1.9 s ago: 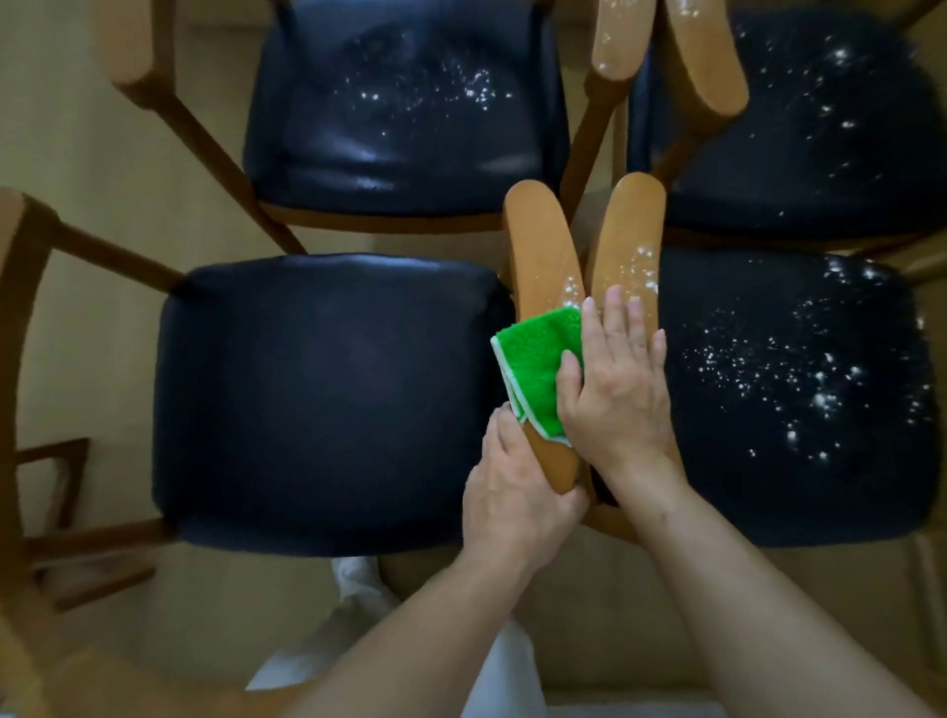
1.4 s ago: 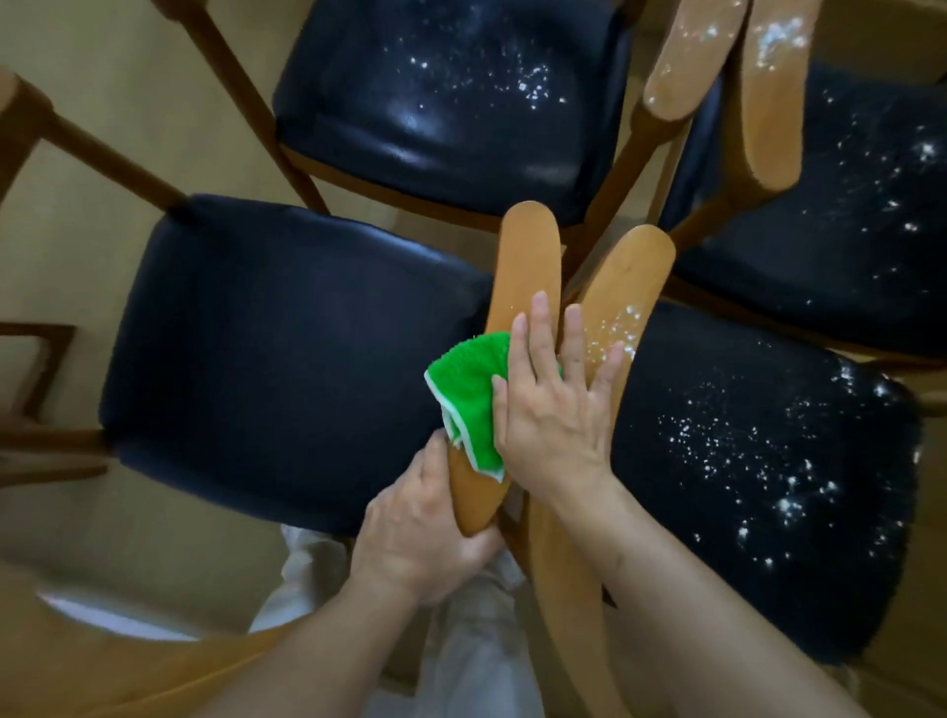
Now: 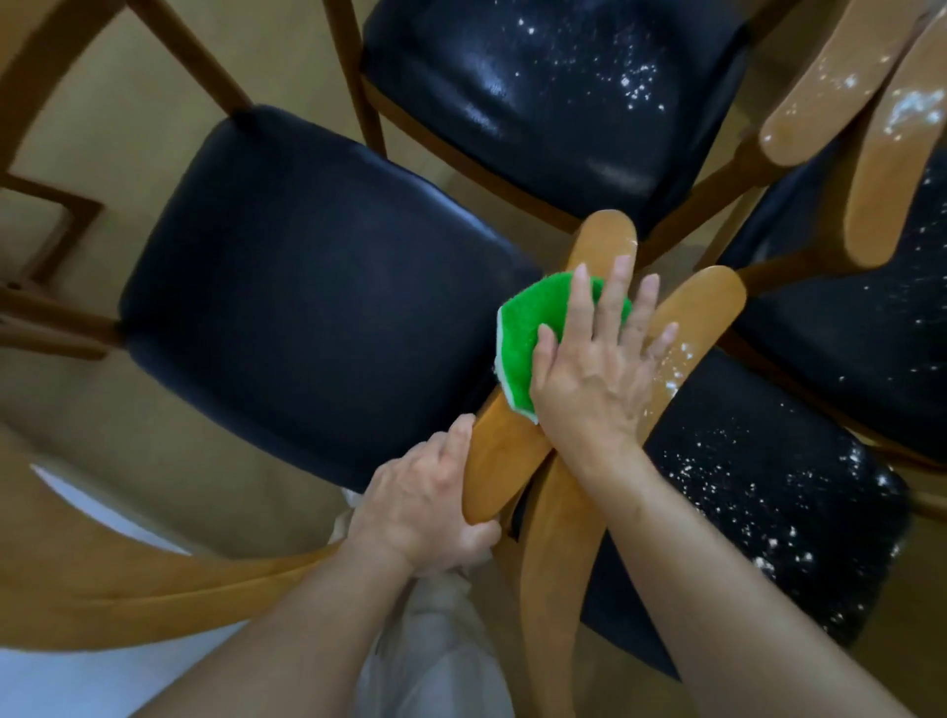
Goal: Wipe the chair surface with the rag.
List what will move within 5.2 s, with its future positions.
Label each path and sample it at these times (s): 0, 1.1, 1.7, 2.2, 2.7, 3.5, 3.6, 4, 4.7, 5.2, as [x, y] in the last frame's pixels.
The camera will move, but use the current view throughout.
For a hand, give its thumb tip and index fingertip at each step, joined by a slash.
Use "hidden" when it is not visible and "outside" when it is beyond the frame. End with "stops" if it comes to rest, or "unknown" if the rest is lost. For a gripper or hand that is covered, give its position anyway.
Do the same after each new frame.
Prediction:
green rag with white trim: [556, 338] [580, 422] [571, 449] [609, 374] [641, 328] [696, 280] [686, 298] [602, 420] [686, 311] [699, 297]
left hand: [508, 515]/[470, 402] [510, 517]/[467, 402] [512, 512]/[467, 404] [509, 514]/[469, 408] [507, 511]/[466, 403] [506, 513]/[468, 405] [506, 513]/[470, 407] [521, 468]/[488, 432] [536, 337]/[522, 399] [538, 336]/[525, 398]
right hand: [548, 329]/[589, 275] [549, 459]/[566, 405] [525, 496]/[556, 431] [551, 400]/[589, 344] [613, 354]/[660, 303] [679, 284]/[750, 257] [665, 302]/[731, 269] [570, 444]/[631, 392] [717, 271]/[742, 303] [737, 252]/[696, 292]

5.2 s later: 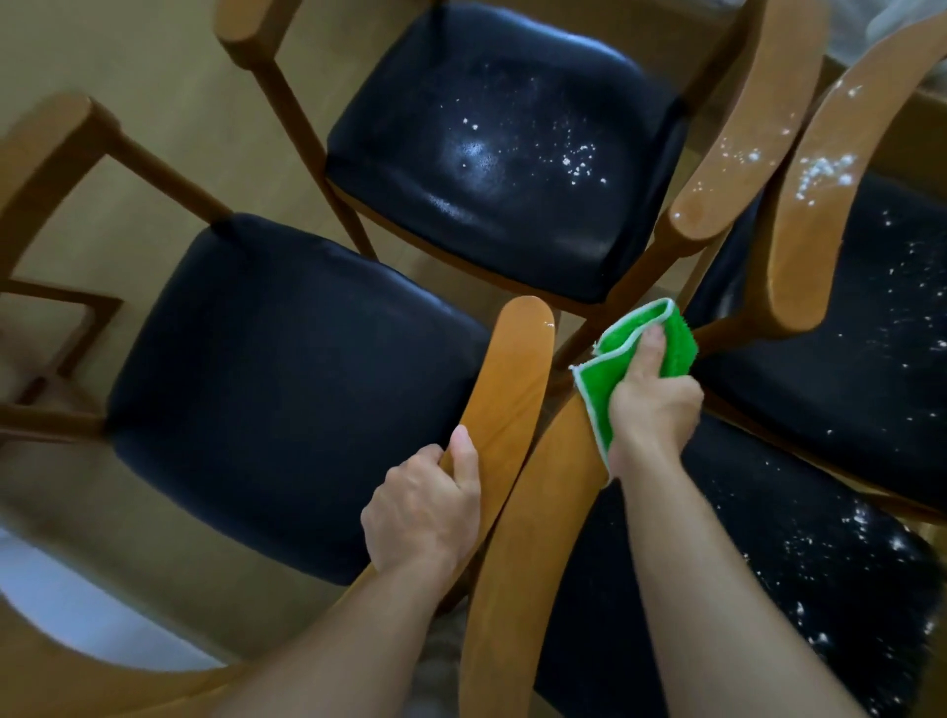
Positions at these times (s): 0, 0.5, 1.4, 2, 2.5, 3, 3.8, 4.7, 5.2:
green rag with white trim: [632, 370] [533, 328] [576, 421] [616, 343] [512, 582] [594, 415] [510, 628] [522, 598] [666, 493]
left hand: [458, 426]/[459, 486] [456, 431]/[455, 486] [456, 426]/[459, 480] [456, 430]/[460, 486] [459, 426]/[458, 471] [454, 426]/[453, 474] [458, 424]/[450, 478] [629, 405]/[630, 329] [676, 383]/[673, 334]
right hand: [658, 326]/[633, 363] [493, 300]/[520, 280] [613, 394]/[562, 409] [621, 329]/[661, 300] [482, 609]/[546, 545] [602, 406]/[654, 394] [519, 626]/[587, 571] [553, 585]/[558, 542] [703, 465]/[668, 480]

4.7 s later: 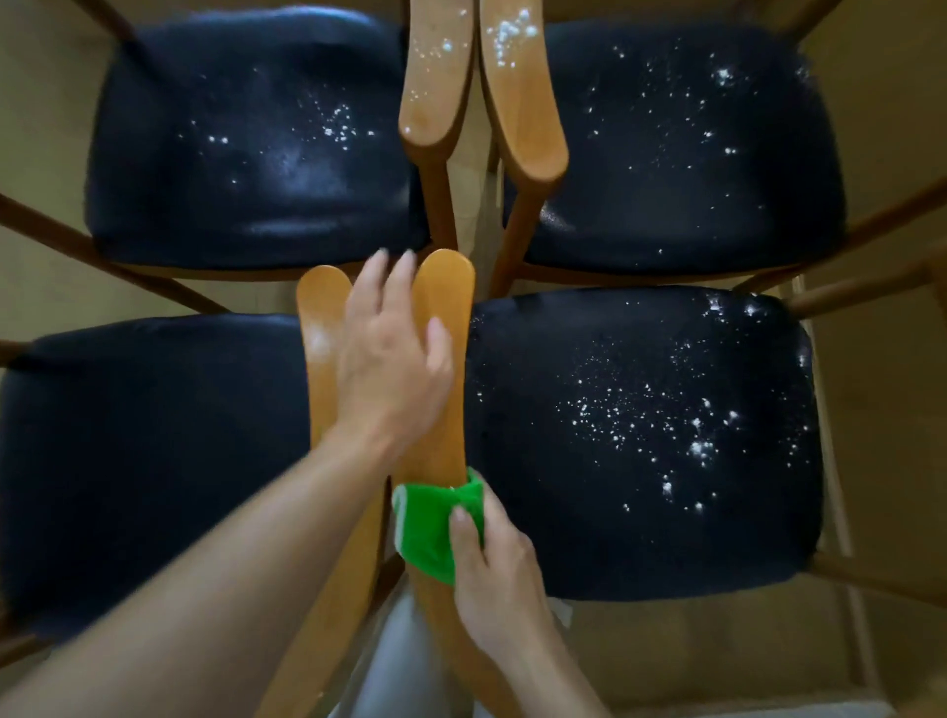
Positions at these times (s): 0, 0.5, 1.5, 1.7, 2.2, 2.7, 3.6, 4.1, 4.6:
green rag with white trim: [440, 526] [535, 371] [542, 378] [518, 378] [534, 381] [531, 347] [530, 420] [529, 484] [524, 381]
left hand: [434, 312]/[399, 248] [479, 274]/[461, 234] [445, 230]/[450, 266] [445, 231]/[452, 265] stops
right hand: [453, 498]/[459, 462] [548, 331]/[534, 360] [524, 376]/[556, 374] [494, 366]/[510, 358] [475, 398]/[468, 356] [468, 361]/[466, 318] [474, 445]/[462, 395] [477, 521]/[466, 464] [457, 389]/[474, 339]

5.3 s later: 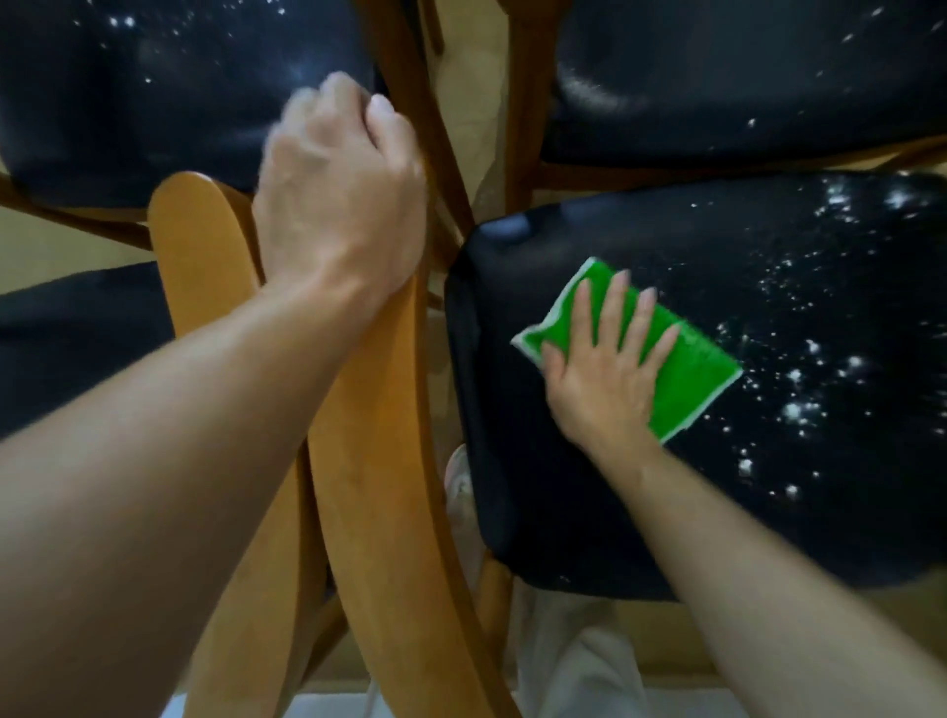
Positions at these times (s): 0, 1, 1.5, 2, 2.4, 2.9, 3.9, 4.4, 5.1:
green rag with white trim: [627, 348] [634, 457] [715, 340] [713, 290] [666, 479] [685, 358] [617, 484] [741, 233] [807, 262]
left hand: [379, 91]/[384, 116] [570, 294]/[439, 337] [573, 298]/[442, 336] [568, 303]/[441, 336] [569, 303]/[440, 336] [573, 302]/[439, 337] [574, 282]/[446, 339] [565, 272]/[449, 340] [567, 277]/[453, 338]
right hand: [547, 350]/[587, 289] [564, 470]/[570, 406] [638, 345]/[665, 286] [638, 294]/[654, 234] [607, 507]/[598, 434] [616, 363]/[633, 305] [553, 493]/[551, 428] [674, 212]/[709, 171] [748, 230]/[803, 194]

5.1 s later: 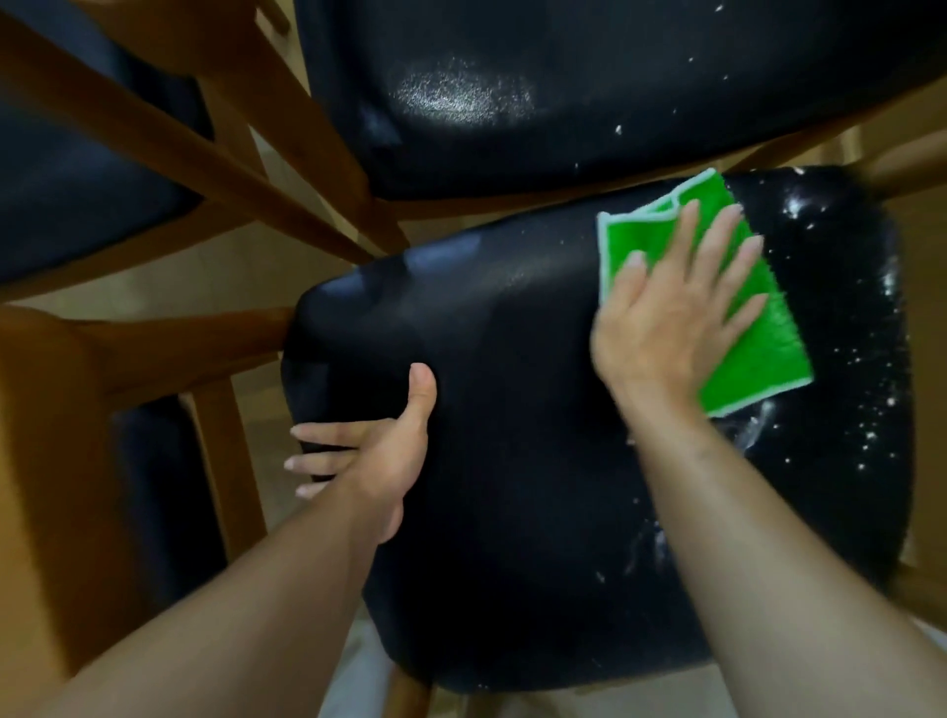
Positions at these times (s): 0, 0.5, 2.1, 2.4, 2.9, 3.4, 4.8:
green rag with white trim: [704, 293] [768, 262] [815, 397] [649, 516] [587, 372] [531, 552] [551, 575]
left hand: [424, 350]/[311, 426] [424, 352]/[306, 425] [427, 352]/[300, 415] [390, 437]/[309, 431] [466, 570]/[446, 602] [455, 540]/[440, 546] [509, 469]/[480, 501]
right hand: [634, 261]/[693, 207] [692, 257]/[711, 203] [752, 380]/[812, 323] [573, 509]/[620, 449] [504, 362]/[546, 293] [469, 600]/[436, 534] [482, 586]/[515, 511]

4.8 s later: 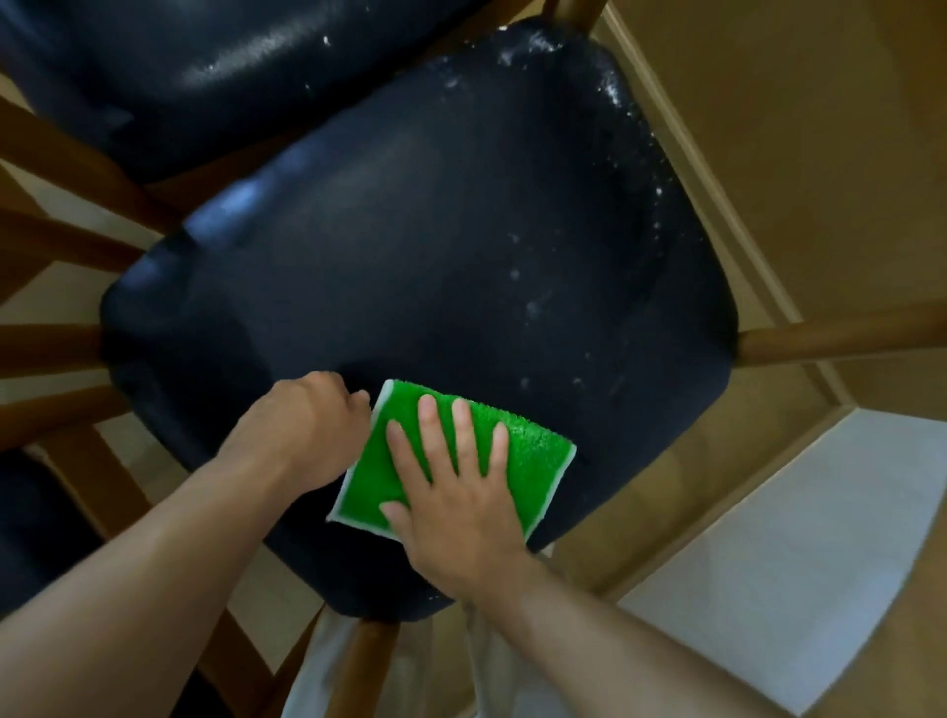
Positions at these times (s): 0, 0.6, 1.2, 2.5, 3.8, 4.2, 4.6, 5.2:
green rag with white trim: [451, 466] [538, 313] [591, 260] [533, 235] [462, 520] [579, 233] [540, 349] [515, 371]
left hand: [360, 379]/[344, 417] [349, 382]/[338, 410] [400, 411]/[394, 441] [335, 485]/[368, 514] [272, 465]/[321, 479] [350, 424]/[396, 441] [358, 426]/[390, 448] [366, 356]/[265, 378]
right hand: [390, 502]/[396, 423] [475, 320]/[518, 261] [532, 260]/[560, 196] [479, 279]/[470, 198] [485, 569]/[422, 555] [516, 259]/[530, 184] [540, 405]/[486, 374] [503, 423]/[457, 376]

